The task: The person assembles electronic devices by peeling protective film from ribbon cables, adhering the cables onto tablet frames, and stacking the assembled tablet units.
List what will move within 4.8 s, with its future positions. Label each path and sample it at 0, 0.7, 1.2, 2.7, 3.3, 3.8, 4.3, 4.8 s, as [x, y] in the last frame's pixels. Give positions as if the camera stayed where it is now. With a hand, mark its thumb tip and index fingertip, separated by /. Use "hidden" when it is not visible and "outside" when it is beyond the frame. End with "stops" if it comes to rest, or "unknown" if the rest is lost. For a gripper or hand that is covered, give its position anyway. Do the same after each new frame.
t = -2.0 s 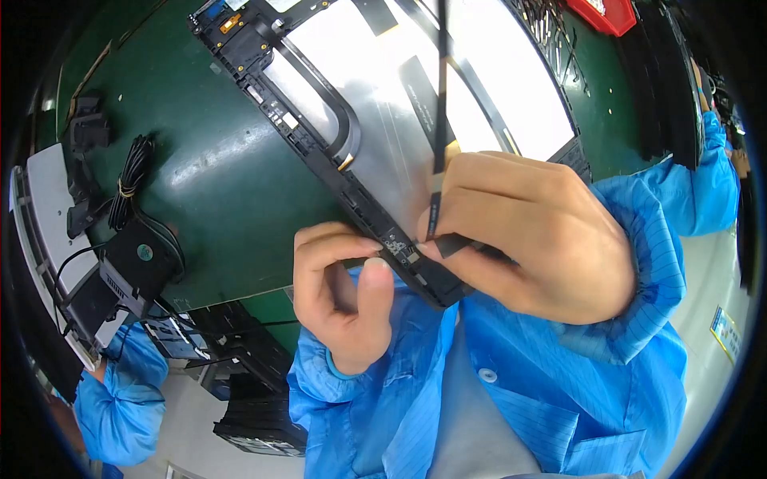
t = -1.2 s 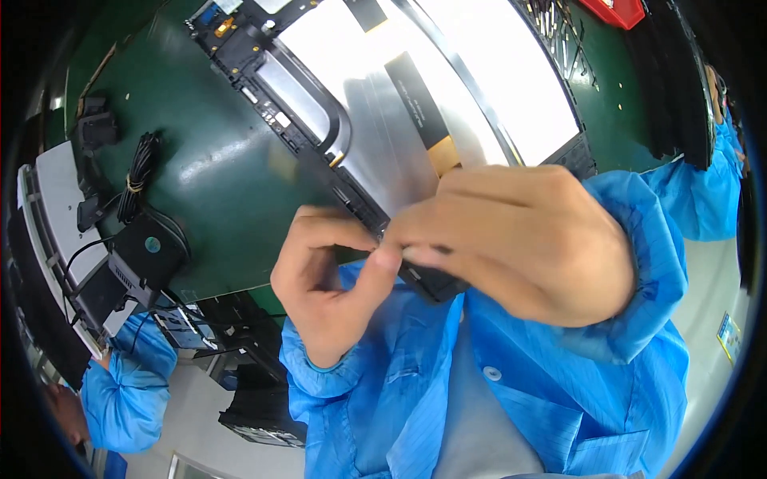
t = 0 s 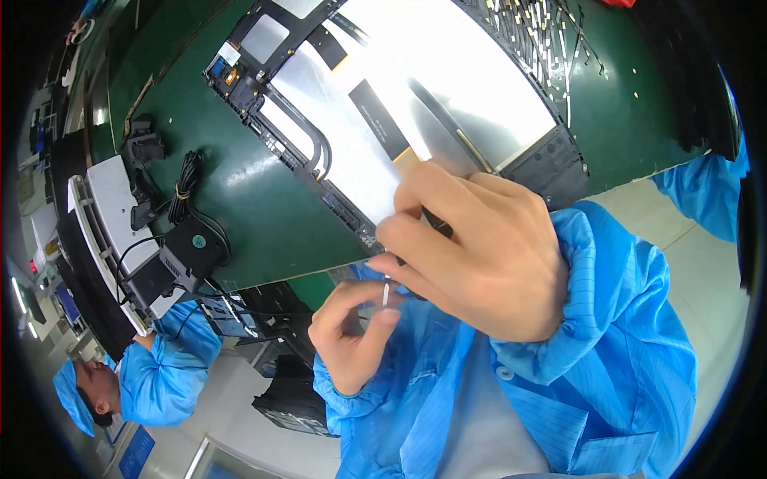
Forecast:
thin black ribbon cable: [386, 293] [387, 301] [341, 313] [387, 143] [386, 141] [375, 126] [353, 125] [355, 145]
white protective film strip: [386, 293] [393, 372] hidden hidden hidden hidden hidden hidden
left hand: [399, 303]/[383, 286] [393, 282]/[338, 262] [380, 262]/[351, 261] [364, 149]/[354, 138] [366, 147]/[358, 135] [371, 242]/[353, 146] [301, 182]/[342, 88] [266, 216]/[249, 140]
right hand: [404, 259]/[411, 238] [457, 327]/[414, 315] unknown

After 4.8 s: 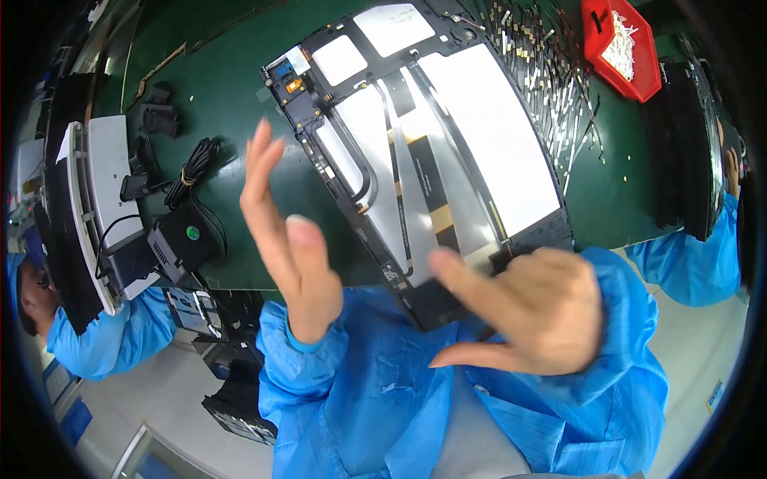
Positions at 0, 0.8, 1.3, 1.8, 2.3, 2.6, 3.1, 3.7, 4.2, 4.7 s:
tablet frame with silver panel: [419, 150] outside outside outside outside hidden hidden hidden hidden hidden
thin black ribbon cable: hidden hidden [583, 147] [569, 149] [597, 179] [594, 243] [521, 183] [501, 178] [452, 162] [446, 170]
flat black plastic pry tool: hidden [651, 217] [613, 235] [568, 163] [630, 183] [623, 286] [519, 300] [470, 265] [447, 259] [442, 267]
left hand: [304, 235]/[286, 146] [169, 41]/[206, 19] outside [227, 161]/[257, 115] [515, 318]/[531, 272] [538, 332]/[542, 318] [423, 312]/[414, 284] [342, 312]/[381, 313] [408, 268]/[384, 261] [393, 264]/[378, 257]
right hand: [455, 362]/[452, 250] [622, 241]/[607, 143] [590, 219]/[583, 202] [563, 170]/[576, 168] [605, 183]/[601, 183] [587, 259]/[590, 260] [470, 293]/[472, 279] [452, 265]/[451, 255] [452, 262]/[445, 249] [449, 269]/[442, 254]

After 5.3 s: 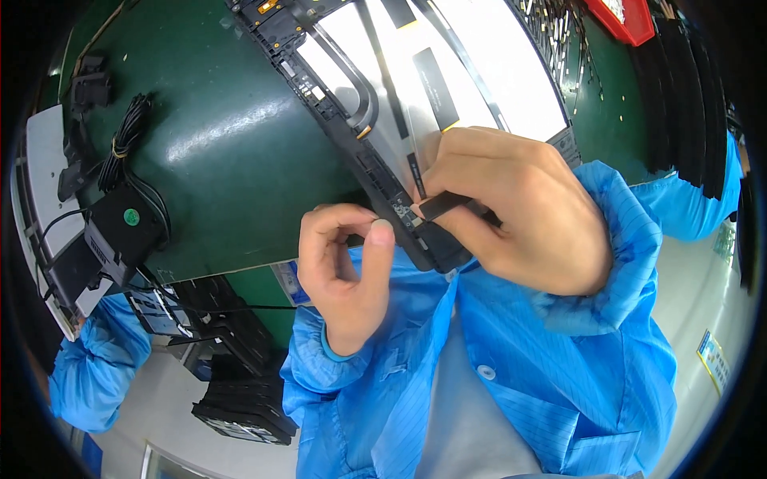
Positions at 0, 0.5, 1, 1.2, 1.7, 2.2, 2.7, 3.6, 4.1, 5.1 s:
thin black ribbon cable: [387, 84] [354, 96] [372, 145] [396, 201] [406, 257] [423, 258] [415, 243] [441, 294] [346, 305] [342, 194]
flat black plastic pry tool: [443, 205] [429, 209] [446, 196] [453, 199] [434, 220] [484, 256] hidden hidden hidden hidden
white protective film strip: hidden hidden hidden hidden hidden [415, 258] [430, 317] [444, 302] hidden hidden
left hand: [386, 226]/[366, 214] [395, 217]/[367, 210] [389, 221]/[359, 213] [395, 221]/[361, 211] [377, 241]/[357, 224] [409, 283]/[387, 252] [382, 258]/[374, 257] [389, 288]/[341, 268] [377, 253]/[349, 234] [388, 175]/[383, 151]
right hand: [453, 210]/[447, 194] [446, 211]/[437, 192] [454, 207]/[434, 183] [447, 212]/[419, 189] [421, 234]/[425, 202] [431, 282]/[429, 250] [462, 280]/[452, 268] [469, 273]/[444, 264] unknown

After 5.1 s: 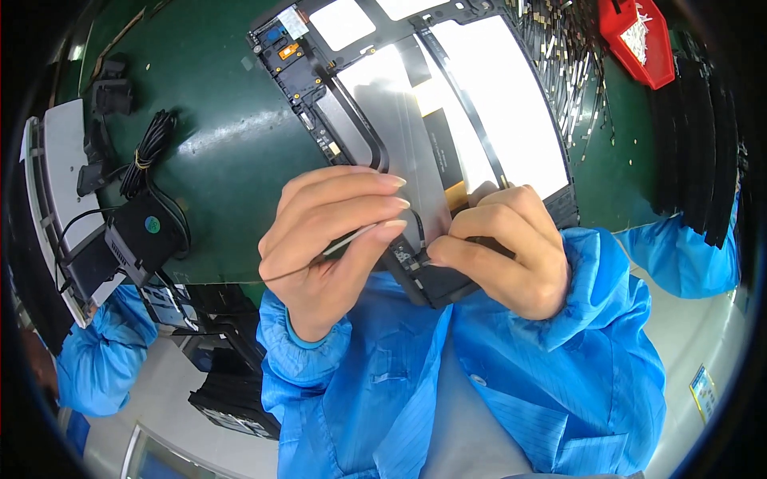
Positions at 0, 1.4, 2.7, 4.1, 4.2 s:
thin black ribbon cable: [354, 236] [420, 155] [402, 140] hidden hidden
left hand: [396, 220]/[393, 200] [406, 157]/[406, 145] [409, 157]/[380, 93] unknown
right hand: [470, 273]/[449, 242] [468, 274]/[449, 248] [475, 298]/[463, 257] [583, 130]/[586, 88] [585, 125]/[588, 90]

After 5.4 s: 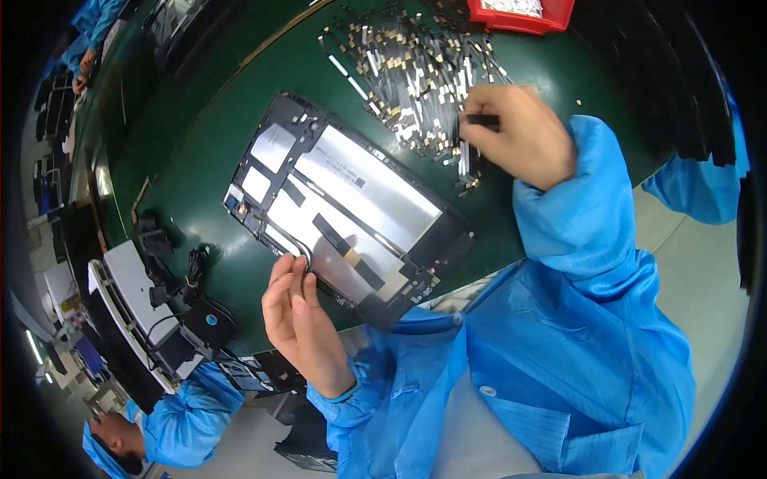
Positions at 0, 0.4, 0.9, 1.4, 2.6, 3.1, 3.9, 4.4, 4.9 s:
thin black ribbon cable: [464, 132] [465, 175] [397, 204] [342, 205] [318, 260] [323, 259] [345, 215] [358, 209] [325, 226]
flat black plastic pry tool: [482, 121] [454, 158] [413, 213] [371, 269] [372, 297] [374, 256] [385, 279] [376, 276] [370, 288]
left hand: [296, 299]/[283, 271] [347, 331]/[343, 315] [369, 343]/[357, 303] [353, 317]/[347, 301] [358, 302]/[335, 293] [322, 289]/[290, 267] [299, 300]/[247, 287] [355, 294]/[324, 274] [341, 296]/[320, 276]
right hand: [468, 125]/[475, 115] [473, 208]/[469, 207] [398, 267]/[406, 260] [362, 274]/[365, 268] [373, 300]/[362, 288] [363, 256]/[348, 240] [370, 303]/[370, 294] [373, 281]/[372, 272] [379, 290]/[368, 281]

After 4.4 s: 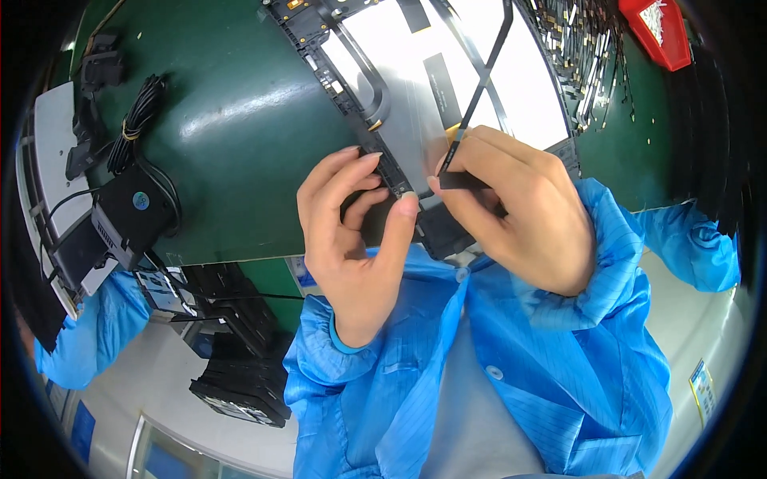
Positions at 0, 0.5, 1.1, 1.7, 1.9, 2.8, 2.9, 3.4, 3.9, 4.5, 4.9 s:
thin black ribbon cable: [482, 84] [409, 86] [374, 89] [404, 242] [405, 243] [364, 253] [369, 260] [360, 177] [374, 172] [419, 120] [421, 121]
flat black plastic pry tool: [461, 181] [441, 196] [433, 194] [437, 210] [430, 218] hidden hidden hidden hidden hidden hidden
left hand: [403, 199]/[370, 155] [383, 197]/[361, 156] [399, 197]/[371, 155] [377, 240]/[361, 207] [392, 261]/[380, 231] [406, 214]/[392, 194] [411, 201]/[398, 199] [403, 160]/[395, 137] [408, 165]/[404, 141] [405, 120]/[416, 99] [410, 121]/[418, 101]
right hand: [452, 187]/[459, 174] [451, 203]/[445, 184] [443, 199]/[440, 180] [430, 211]/[430, 191] [428, 217]/[427, 202] unknown

